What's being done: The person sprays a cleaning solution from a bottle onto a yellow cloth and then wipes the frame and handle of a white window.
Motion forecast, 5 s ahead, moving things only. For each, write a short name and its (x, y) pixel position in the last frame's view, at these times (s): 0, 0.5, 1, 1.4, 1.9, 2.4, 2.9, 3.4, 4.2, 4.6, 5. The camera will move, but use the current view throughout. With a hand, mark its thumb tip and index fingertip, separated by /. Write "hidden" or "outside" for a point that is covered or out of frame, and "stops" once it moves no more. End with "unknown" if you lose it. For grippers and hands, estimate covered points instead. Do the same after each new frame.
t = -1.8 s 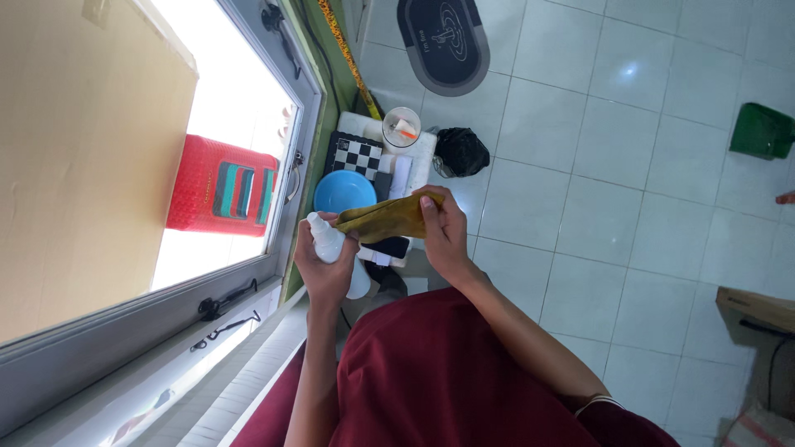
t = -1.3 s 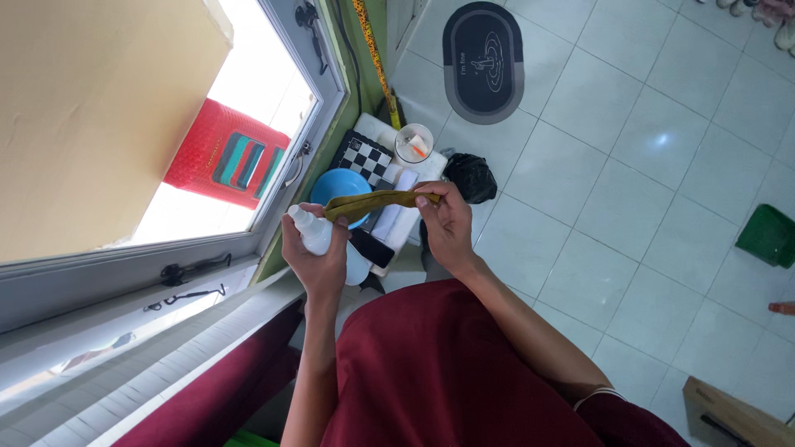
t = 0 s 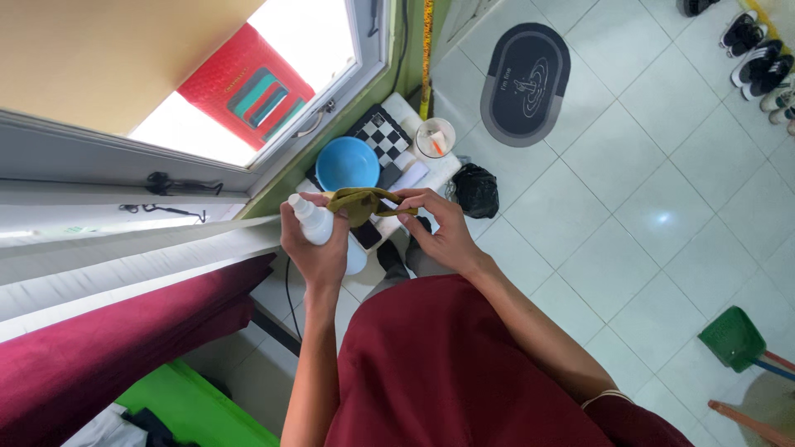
white spray bottle: (316, 223) (238, 245) (244, 230) (301, 208) (374, 159) (376, 151) (340, 161) (192, 181) (136, 194) (197, 150) (235, 143)
yellow cloth: (365, 204) (286, 218) (299, 194) (344, 162) (360, 121) (372, 101) (344, 100) (281, 112) (293, 102) (266, 108) (293, 139)
left hand: (340, 207)/(319, 204) (267, 232)/(239, 222) (269, 211)/(242, 208) (320, 185)/(290, 180) (403, 128)/(367, 134) (400, 118)/(368, 124) (356, 140)/(333, 136) (215, 158)/(191, 160) (164, 156)/(121, 170) (238, 124)/(191, 112) (269, 131)/(238, 108)
right hand: (401, 217)/(400, 209) (318, 225)/(306, 211) (339, 182)/(331, 174) (367, 165)/(364, 156) (386, 142)/(382, 125) (401, 127)/(385, 118) (365, 132)/(354, 122) (370, 82)/(363, 58) (419, 48)/(412, 30) (308, 90)/(296, 90) (306, 120)/(295, 103)

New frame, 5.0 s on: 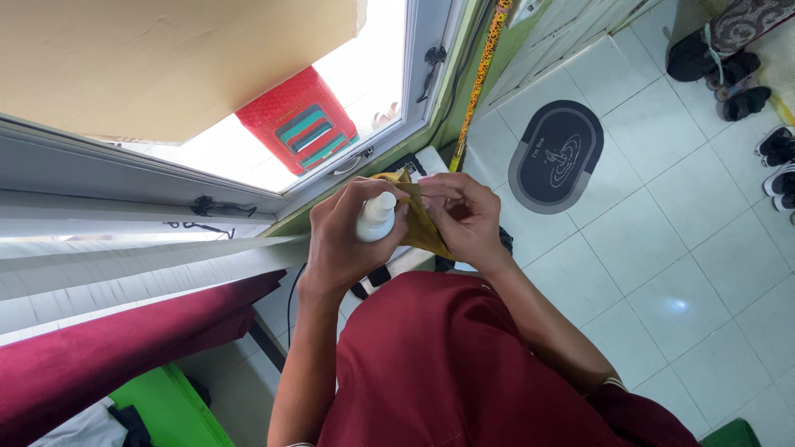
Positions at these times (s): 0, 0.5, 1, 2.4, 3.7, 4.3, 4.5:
white spray bottle: (375, 220) (381, 216) (381, 213) (354, 206) (351, 202) (362, 203) (359, 191)
yellow cloth: (419, 221) (421, 238) (422, 221) (443, 209) (416, 217) (404, 235) (404, 223)
left hand: (405, 213)/(390, 192) (413, 212)/(398, 189) (407, 214)/(396, 188) (388, 201)/(365, 182) (379, 196)/(360, 186) (396, 194)/(365, 166) (396, 187)/(348, 145)
right hand: (425, 200)/(422, 184) (422, 218)/(417, 199) (423, 214)/(418, 202) (459, 192)/(454, 183) (436, 220)/(425, 206) (410, 216)/(394, 198) (395, 202)/(390, 192)

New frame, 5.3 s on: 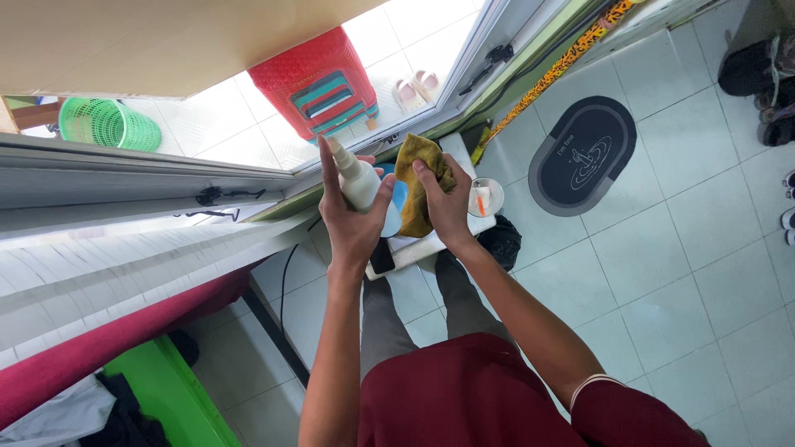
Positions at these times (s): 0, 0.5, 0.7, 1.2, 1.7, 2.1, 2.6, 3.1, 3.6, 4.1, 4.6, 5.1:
white spray bottle: (358, 183) (352, 146) (345, 137) (338, 128) (330, 116) (326, 115) (325, 119) (330, 120) (325, 123) (341, 131) (348, 133) (349, 132)
yellow cloth: (417, 181) (400, 166) (416, 142) (450, 113) (454, 66) (398, 50) (430, 56) (420, 37) (415, 49) (422, 52) (420, 66) (423, 63)
left hand: (389, 182)/(319, 139) (378, 142)/(333, 102) (370, 127)/(328, 92) (361, 117)/(317, 90) (355, 106)/(313, 70) (353, 101)/(307, 64) (352, 109)/(313, 66) (358, 110)/(320, 67) (355, 117)/(314, 68) (367, 128)/(335, 79) (374, 134)/(344, 80) (375, 132)/(343, 79)
right hand: (418, 165)/(418, 170) (403, 146)/(400, 148) (425, 120)/(422, 127) (466, 97)/(460, 93) (480, 48)/(482, 40) (396, 62)/(400, 37) (443, 39)/(442, 29) (399, 57)/(396, 50) (398, 55)/(393, 55) (405, 57)/(401, 55) (406, 69)/(399, 66) (409, 69)/(403, 63)

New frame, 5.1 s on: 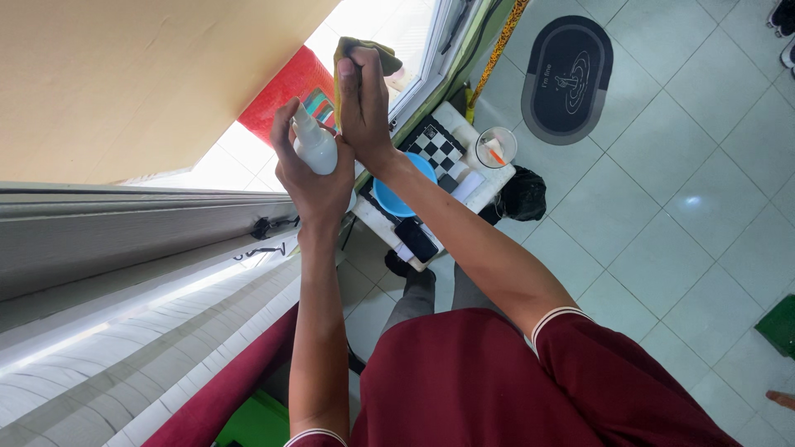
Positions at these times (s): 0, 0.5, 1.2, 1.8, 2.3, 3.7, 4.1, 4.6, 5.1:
white spray bottle: (316, 147) (322, 145) (316, 139) (309, 139) (301, 140) (297, 151) (303, 147) (308, 142) (321, 144)
yellow cloth: (359, 58) (365, 58) (358, 52) (354, 59) (347, 59) (371, 17) (388, 45) (407, 25) (412, 31)
left hand: (340, 138)/(290, 100) (344, 138)/(298, 98) (342, 133)/(289, 92) (333, 130)/(281, 92) (325, 128)/(270, 93) (318, 136)/(265, 109) (323, 133)/(272, 102) (322, 123)/(277, 100) (336, 129)/(291, 107)
right hand: (348, 68)/(342, 66) (353, 67)/(349, 66) (349, 59)/(343, 61) (341, 68)/(340, 69) (328, 72)/(330, 73) (357, 16)/(361, 3) (399, 7)/outside (396, 20)/(394, 6) (403, 22)/(403, 10)

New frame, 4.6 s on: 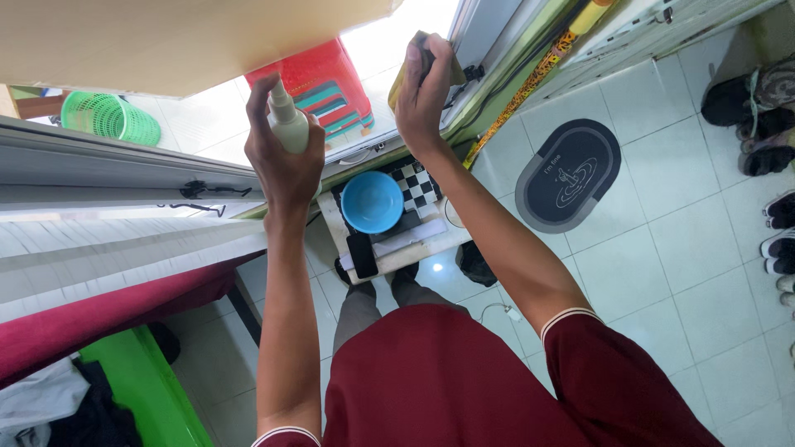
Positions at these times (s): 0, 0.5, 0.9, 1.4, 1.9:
white spray bottle: (288, 128) (299, 135) (294, 136) (301, 136) (307, 136)
left hand: (309, 118)/(273, 79) (321, 128)/(284, 90) (318, 130)/(277, 91) (322, 129)/(284, 92) (328, 125)/(290, 93)

